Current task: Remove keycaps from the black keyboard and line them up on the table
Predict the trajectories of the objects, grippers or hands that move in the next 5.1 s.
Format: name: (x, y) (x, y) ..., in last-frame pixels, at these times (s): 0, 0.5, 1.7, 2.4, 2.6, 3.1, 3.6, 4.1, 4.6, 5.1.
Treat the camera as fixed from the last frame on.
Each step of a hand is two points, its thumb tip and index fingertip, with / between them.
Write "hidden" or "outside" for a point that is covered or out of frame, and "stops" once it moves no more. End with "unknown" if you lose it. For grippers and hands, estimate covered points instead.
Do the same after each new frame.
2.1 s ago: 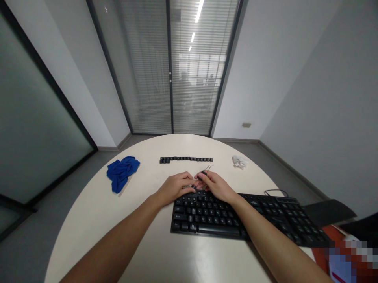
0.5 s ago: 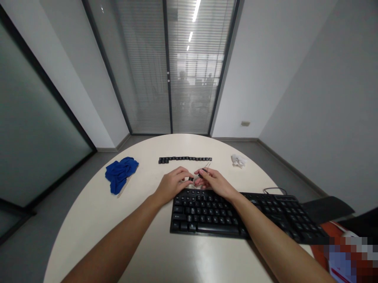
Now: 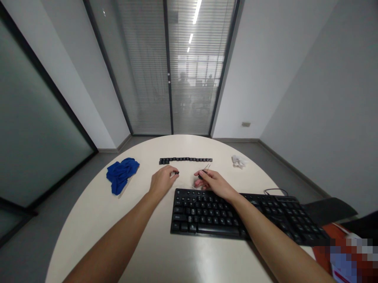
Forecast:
wire keycap puller with black handle: (203, 173) (203, 173) (202, 175) (202, 174) (202, 174) (202, 174) (202, 175) (204, 173) (205, 182) (203, 181)
black keycap: (177, 173) (175, 171) (172, 162) stops
left hand: (177, 175)/(178, 172) (175, 173)/(175, 171) (173, 164)/(174, 162) (170, 164)/(172, 161) unknown
right hand: (199, 171)/(195, 176) (198, 172)/(194, 177) (198, 172)/(194, 177) (198, 171)/(194, 177) (198, 172)/(194, 177) (198, 172)/(194, 177) (198, 171)/(194, 177) (199, 173)/(196, 180) (200, 186)/(199, 194) (198, 187)/(199, 195)

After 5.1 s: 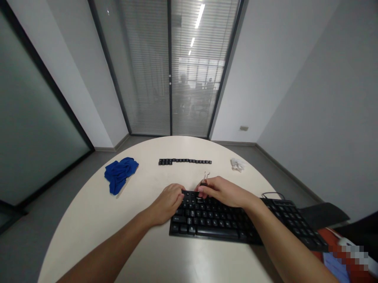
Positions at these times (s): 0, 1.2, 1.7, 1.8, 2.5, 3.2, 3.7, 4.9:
left hand: (184, 193)/(186, 197) (184, 195)/(182, 201) (187, 195)/(186, 190) (187, 195)/(187, 191) (187, 198)/(186, 193) (185, 194)/(184, 189) (186, 195)/(188, 190) (187, 199)/(191, 194)
right hand: (199, 189)/(199, 196) (200, 182)/(201, 192) (195, 179)/(190, 183) (194, 181)/(188, 185) (194, 181)/(188, 185) (196, 180)/(188, 184) (196, 180)/(188, 184) (194, 183)/(186, 187)

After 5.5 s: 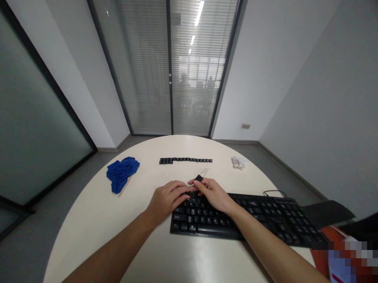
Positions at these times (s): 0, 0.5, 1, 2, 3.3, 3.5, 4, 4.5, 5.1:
black keyboard: (245, 218) (245, 218) (245, 218) (245, 218) (236, 216) (225, 210) stops
wire keycap puller with black handle: (198, 179) (200, 180) (203, 180) hidden (203, 182) (195, 186) (193, 185) (197, 180) (198, 179)
black keycap: hidden (177, 180) (175, 169) (174, 162) stops
left hand: (187, 196)/(190, 191) (178, 182)/(178, 180) (175, 172)/(176, 169) (176, 164)/(176, 161) (183, 191)/(183, 190) (172, 192)/(175, 190) (183, 198)/(185, 191) (185, 199)/(186, 192) (187, 198)/(192, 193)
right hand: (193, 181)/(187, 184) (195, 182)/(191, 184) (198, 182)/(195, 181) unknown

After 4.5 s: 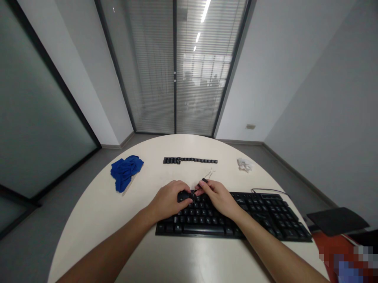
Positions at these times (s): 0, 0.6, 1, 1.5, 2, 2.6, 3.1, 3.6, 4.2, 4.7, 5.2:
black keycap: hidden hidden (190, 193) (178, 179) (182, 172) (185, 162) stops
left hand: (190, 201)/(191, 194) (193, 200)/(198, 195) (189, 194)/(193, 192) (176, 182)/(178, 177) (179, 174)/(180, 171) (184, 164)/(187, 163) (184, 163)/(186, 163) (185, 163)/(186, 163) (183, 163)/(185, 162) (192, 188)/(194, 187) (190, 194)/(192, 193)

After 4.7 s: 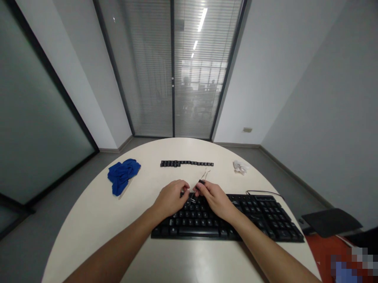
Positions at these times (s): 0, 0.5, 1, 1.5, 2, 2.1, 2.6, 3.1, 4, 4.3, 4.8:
wire keycap puller with black handle: (201, 183) (198, 187) (200, 193) (199, 195) (200, 194) (201, 194) (203, 187) stops
black keycap: hidden hidden hidden hidden hidden hidden hidden hidden hidden (192, 196) (180, 184)
left hand: (188, 190)/(189, 189) (186, 196)/(188, 195) (190, 203)/(191, 199) (193, 202)/(192, 199) (194, 202)/(194, 198) (194, 202)/(194, 199) (193, 201)/(195, 195) (193, 204)/(197, 198) (195, 207)/(199, 206) (191, 198)/(195, 196) (178, 186)/(181, 182)
right hand: (198, 183)/(196, 194) (195, 188)/(196, 198) (195, 195)/(197, 200) (201, 188)/(199, 189) (205, 186)/(204, 188) (204, 186)/(203, 187) (204, 180)/(202, 184) stops

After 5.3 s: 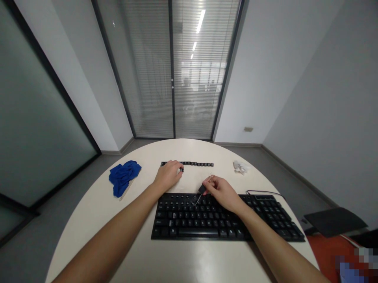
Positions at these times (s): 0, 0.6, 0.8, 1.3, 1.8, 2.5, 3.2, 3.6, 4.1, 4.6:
left hand: (181, 172)/(183, 170) (183, 168)/(185, 168) (183, 168)/(185, 167) (184, 167)/(185, 167) (183, 166)/(184, 165) (192, 198)/(193, 195) (189, 206)/(193, 195) stops
right hand: (202, 181)/(203, 186) (203, 181)/(203, 187) (203, 181)/(203, 187) (202, 181)/(203, 187) (203, 181)/(203, 187) (205, 180)/(205, 185) (201, 186)/(201, 191) (201, 186)/(199, 193) (201, 183)/(200, 192) (196, 193)/(199, 199)

